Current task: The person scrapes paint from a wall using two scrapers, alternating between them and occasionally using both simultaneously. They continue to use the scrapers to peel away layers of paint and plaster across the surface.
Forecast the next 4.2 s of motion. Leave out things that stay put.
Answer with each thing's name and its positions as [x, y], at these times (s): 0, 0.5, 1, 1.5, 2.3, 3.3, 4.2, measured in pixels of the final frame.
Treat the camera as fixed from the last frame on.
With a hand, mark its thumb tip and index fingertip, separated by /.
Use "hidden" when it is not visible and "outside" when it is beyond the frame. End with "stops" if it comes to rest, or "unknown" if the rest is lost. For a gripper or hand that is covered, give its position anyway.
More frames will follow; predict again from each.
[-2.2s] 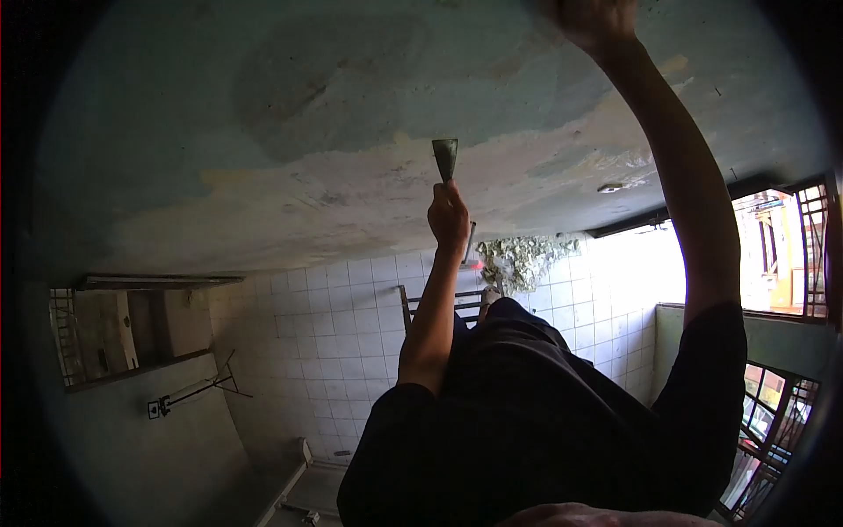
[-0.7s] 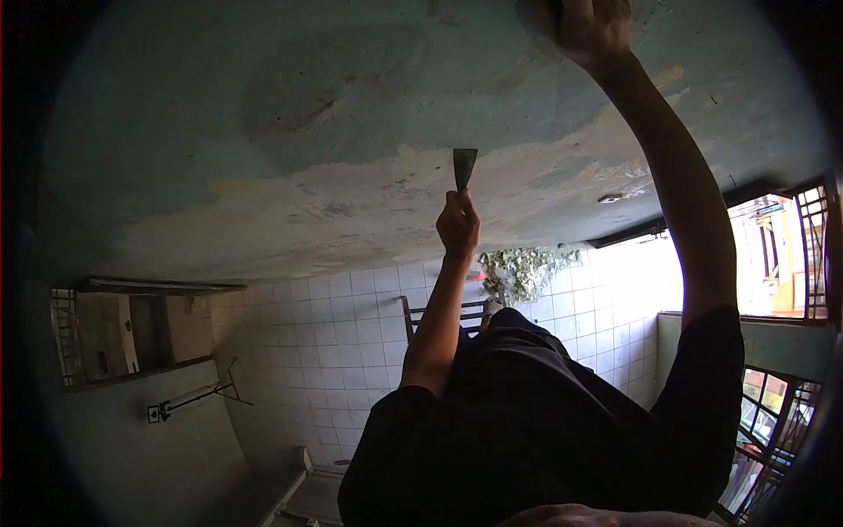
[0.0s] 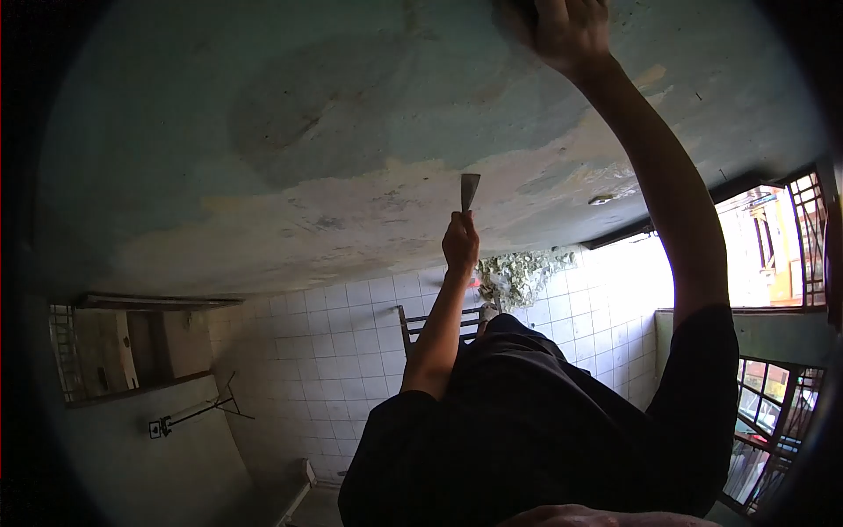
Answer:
narrow scraper with pale handle: [468, 200] [476, 195] [479, 193] [483, 193] [468, 190] [566, 78] [596, 126]
wide dark metal scraper: hidden hidden hidden hidden hidden [629, 122] [578, 101]
left hand: [469, 213]/[465, 220] [478, 206]/[474, 215] [481, 205]/[477, 214] [484, 206]/[481, 212] [471, 203]/[469, 211] [556, 94]/[559, 75] [563, 118]/[555, 96]
right hand: outside outside outside outside outside [622, 150]/[621, 147] [588, 124]/[579, 129]

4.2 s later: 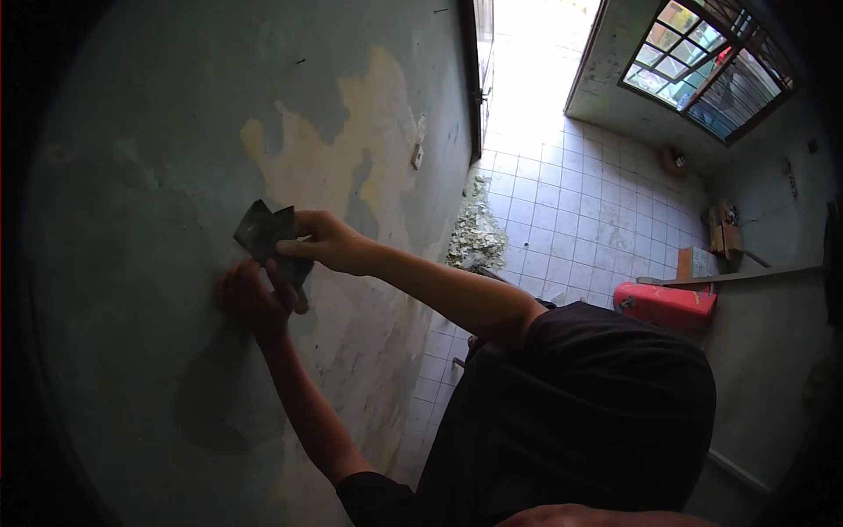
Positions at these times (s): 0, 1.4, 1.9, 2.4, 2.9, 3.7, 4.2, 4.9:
narrow scraper with pale handle: [283, 232] [352, 204] [360, 198] [355, 195] [361, 186] [366, 187] stops
wide dark metal scraper: [261, 237] [293, 228] stops
left hand: [271, 261]/[252, 260] [284, 238]/[276, 234] stops
right hand: [276, 248]/[284, 249] [349, 190]/[344, 192] [352, 188]/[349, 192] [351, 181]/[346, 183] [356, 174]/[352, 179] [357, 176]/[359, 181] [359, 175]/[357, 181] [364, 166]/[360, 171]

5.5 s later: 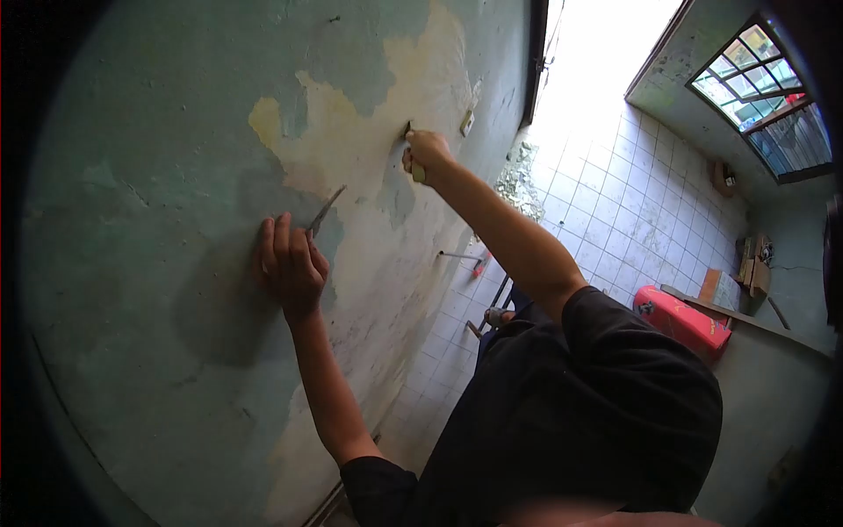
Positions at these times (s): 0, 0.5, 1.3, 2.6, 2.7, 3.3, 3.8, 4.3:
right hand: [406, 131]/[403, 137] [410, 130]/[412, 141] [406, 139]/[404, 147] [408, 143]/[407, 153] [411, 139]/[409, 148] [412, 132]/[409, 139] stops

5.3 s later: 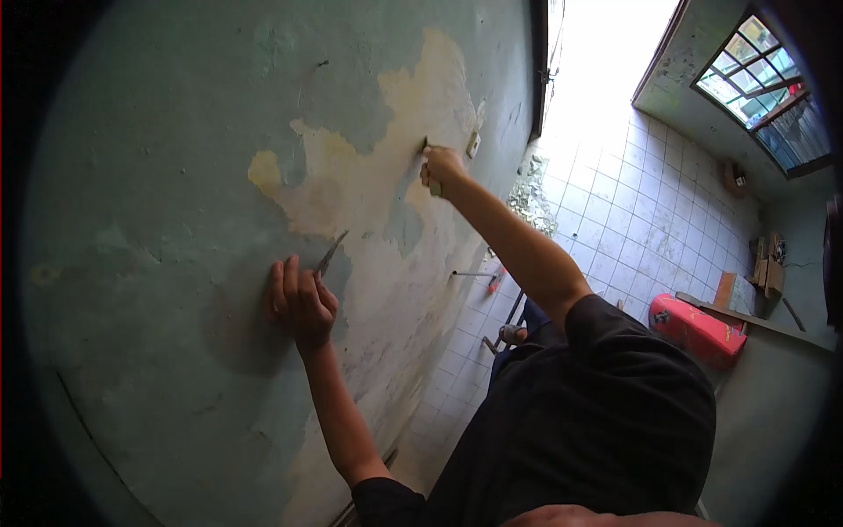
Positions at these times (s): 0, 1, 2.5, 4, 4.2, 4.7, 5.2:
narrow scraper with pale handle: [429, 161] [435, 158] [439, 148] [433, 133] [453, 119] [447, 268] [453, 253]
wide dark metal scraper: [327, 258] [326, 258] [327, 258] [326, 260] [327, 261] [321, 259] [358, 223]
left hand: [314, 274]/[307, 270] [313, 273]/[304, 271] [314, 275]/[305, 270] [316, 276]/[307, 270] [314, 274]/[303, 271] [312, 277]/[305, 277] [352, 241]/[343, 239]
right hand: [423, 146]/[420, 153] [427, 147]/[422, 150] [429, 139]/[423, 140] [430, 123]/[427, 118] [447, 110]/[441, 112] [446, 273]/[442, 271] [455, 266]/[447, 250]

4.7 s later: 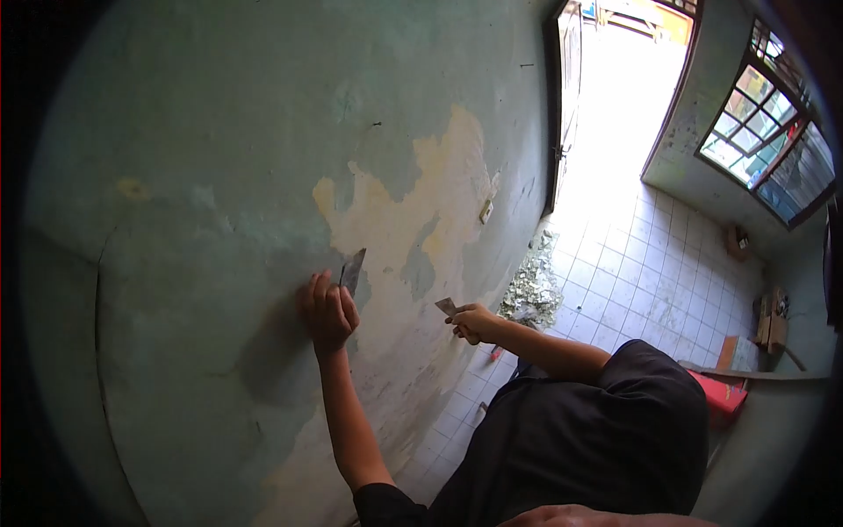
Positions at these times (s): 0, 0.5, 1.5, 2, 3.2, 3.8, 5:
narrow scraper with pale handle: [452, 312] [457, 294] [486, 171] [486, 173] [490, 156] [490, 151] [496, 149]
wide dark metal scraper: [350, 275] [386, 248] [392, 237] stops
left hand: [341, 288]/[334, 287] [379, 261]/[372, 259] [381, 246]/[377, 242] stops
right hand: [451, 316]/[447, 315] [458, 304]/[452, 292] [487, 173]/[484, 170] [489, 175]/[486, 173] [492, 161]/[487, 165] [491, 156]/[484, 158] [494, 151]/[494, 143]

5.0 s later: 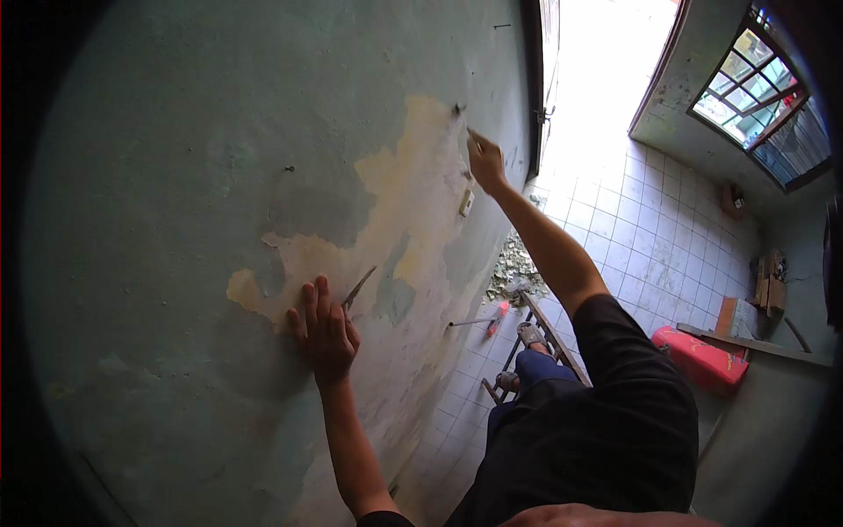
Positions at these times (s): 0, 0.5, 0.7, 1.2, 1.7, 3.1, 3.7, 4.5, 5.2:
narrow scraper with pale handle: [473, 137] [462, 134] [465, 126] [470, 120] [472, 131] [466, 134] [458, 127] [455, 126] [453, 119]

